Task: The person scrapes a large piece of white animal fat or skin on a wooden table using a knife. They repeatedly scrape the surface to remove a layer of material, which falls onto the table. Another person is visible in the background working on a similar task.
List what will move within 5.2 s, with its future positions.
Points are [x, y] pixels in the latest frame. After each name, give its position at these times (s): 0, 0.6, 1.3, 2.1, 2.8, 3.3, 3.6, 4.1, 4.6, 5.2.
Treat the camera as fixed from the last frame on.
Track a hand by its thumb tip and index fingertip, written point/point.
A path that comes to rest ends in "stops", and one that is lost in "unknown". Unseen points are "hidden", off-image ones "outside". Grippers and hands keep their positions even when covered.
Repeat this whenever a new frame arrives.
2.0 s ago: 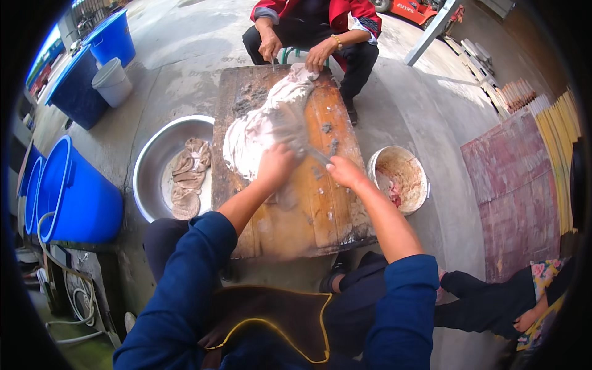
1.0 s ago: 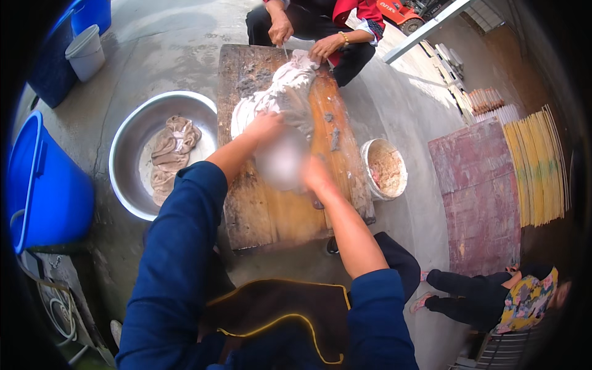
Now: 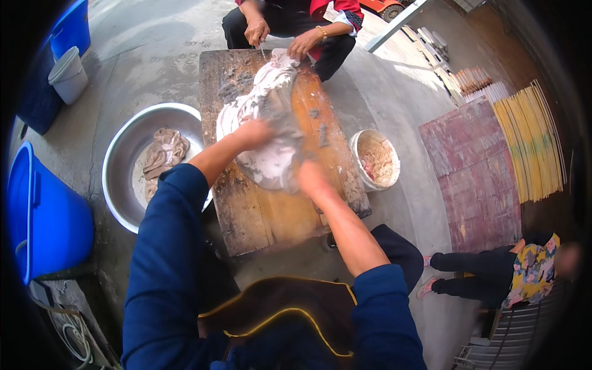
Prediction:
steel knife with dark handle: [302, 165] [293, 167] [311, 142] [312, 138] [315, 139] [289, 141] [293, 138] [294, 141] [318, 146] [300, 147]
left hand: [265, 141]/[264, 137] [266, 139]/[266, 137] [277, 154]/[283, 146] [279, 150]/[281, 147] [273, 116]/[271, 117] [265, 132]/[268, 123] stops
right hand: [293, 174]/[294, 173] [291, 170]/[292, 172] [320, 148]/[321, 149] [321, 143]/[325, 143] [322, 149]/[322, 155] [291, 149]/[293, 144] [296, 144]/[298, 143] [295, 150]/[296, 150] [320, 154]/[323, 155] [305, 153]/[309, 154]

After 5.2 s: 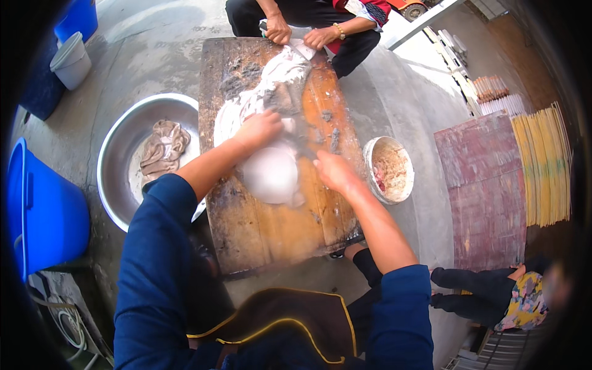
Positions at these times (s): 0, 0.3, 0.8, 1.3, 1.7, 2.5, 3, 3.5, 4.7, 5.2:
steel knife with dark handle: [311, 154] [318, 154] [318, 163] [322, 166] [321, 162] [303, 161] [327, 167] [319, 157] [319, 150] [304, 149]
left hand: [278, 134]/[278, 129] [283, 139]/[281, 137] [290, 127]/[290, 123] [297, 133]/[295, 129] [291, 116]/[286, 110] [275, 134]/[274, 130] [279, 144]/[279, 139] [285, 124]/[279, 124] [274, 134]/[274, 131] [275, 130]/[274, 126]
right hand: [315, 162]/[320, 163] [322, 164]/[326, 166] [322, 173]/[326, 175] [326, 177]/[328, 180] [327, 175]/[327, 179] [305, 168]/[307, 172] [331, 177]/[337, 178] [320, 169]/[322, 174] [317, 158]/[322, 161] [306, 165]/[308, 164]

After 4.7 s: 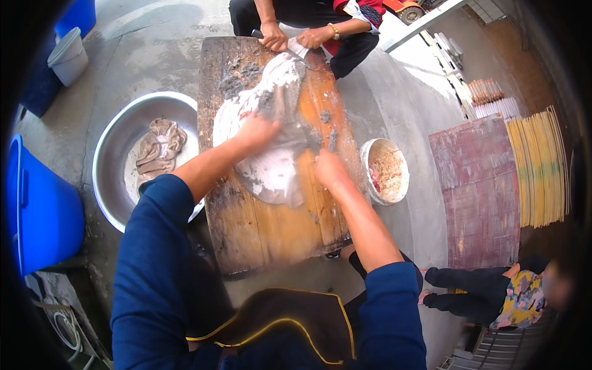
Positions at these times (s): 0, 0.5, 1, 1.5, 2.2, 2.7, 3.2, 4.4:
steel knife with dark handle: [315, 150] [301, 150] [306, 153] [306, 156] [312, 161] [312, 165] [297, 147] [307, 150]
left hand: [271, 133]/[272, 131] [272, 130]/[272, 126] [278, 133]/[273, 130] [275, 129]/[273, 126] [272, 138]/[273, 134] [284, 126]/[282, 119] [276, 128]/[272, 118] [274, 132]/[273, 131]
right hand: [314, 159]/[318, 161] [303, 165]/[304, 165] [309, 167]/[310, 167] [307, 165]/[311, 166] [315, 169]/[318, 171] [314, 174]/[317, 179] [296, 154]/[299, 158] [308, 163]/[311, 166]

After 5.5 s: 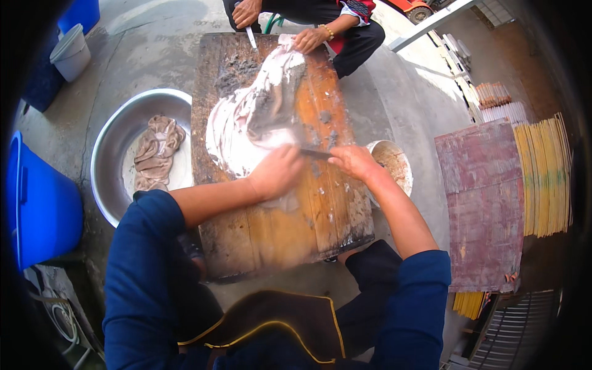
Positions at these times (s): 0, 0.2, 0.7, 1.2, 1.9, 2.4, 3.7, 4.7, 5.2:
steel knife with dark handle: [321, 154] [318, 156] [329, 149] [333, 148] [332, 159] [311, 163] [317, 170] [312, 164] [302, 169]
left hand: [298, 178]/[299, 166] [294, 181]/[295, 172] [293, 175]/[291, 171] [291, 174]/[290, 171] [293, 161]/[291, 152] [285, 155]/[281, 152] [283, 197]/[289, 190] [280, 182]/[278, 173] [275, 175]/[278, 171]
right hand: [332, 159]/[336, 157] [333, 160]/[335, 158] [340, 156]/[344, 156] [343, 156]/[346, 156] [339, 170]/[344, 173] [315, 174]/[320, 176] [324, 178]/[327, 180] [320, 173]/[325, 174] [313, 178]/[317, 179]

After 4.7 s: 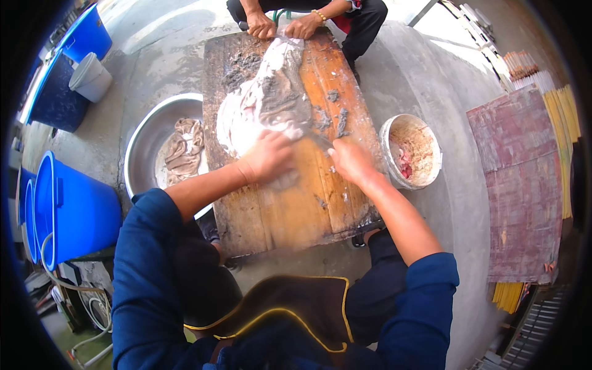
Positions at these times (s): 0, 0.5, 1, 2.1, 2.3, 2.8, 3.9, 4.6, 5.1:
steel knife with dark handle: [323, 143] [313, 150] [329, 133] [311, 140] [323, 134] [314, 142] [338, 136] [340, 135] [333, 140]
left hand: [290, 164]/[287, 155] [287, 158]/[289, 154] [292, 147]/[292, 140] [295, 131]/[285, 132] [291, 130]/[286, 133] [294, 140]/[288, 143] [293, 140]/[288, 144] [299, 143]/[295, 136] [305, 152]/[301, 146]
right hand: [332, 151]/[338, 153] [325, 158]/[330, 159] [336, 142]/[340, 145] [321, 147]/[324, 149] [334, 141]/[336, 142] [324, 148]/[329, 151] [344, 145]/[350, 146] [349, 144]/[352, 146] [340, 147]/[342, 149]

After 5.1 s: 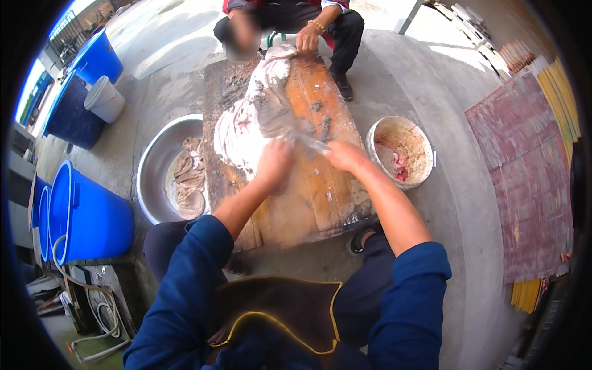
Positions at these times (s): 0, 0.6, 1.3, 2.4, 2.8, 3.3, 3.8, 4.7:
steel knife with dark handle: [318, 146] [310, 150] [327, 145] [316, 143] [315, 135] [324, 129] [317, 140] [323, 126]
left hand: [293, 158]/[288, 153] [295, 154]/[291, 152] [289, 137]/[283, 135] [297, 153]/[293, 150] [299, 156]/[296, 151] [296, 152]/[293, 148] [296, 158]/[292, 158] [292, 163]/[289, 162]
right hand: [324, 152]/[328, 154] [318, 154]/[324, 154] [334, 151]/[336, 149] [327, 147]/[333, 146] [326, 134]/[332, 133] [333, 133]/[339, 132] [327, 140]/[335, 139] [334, 129]/[339, 129]

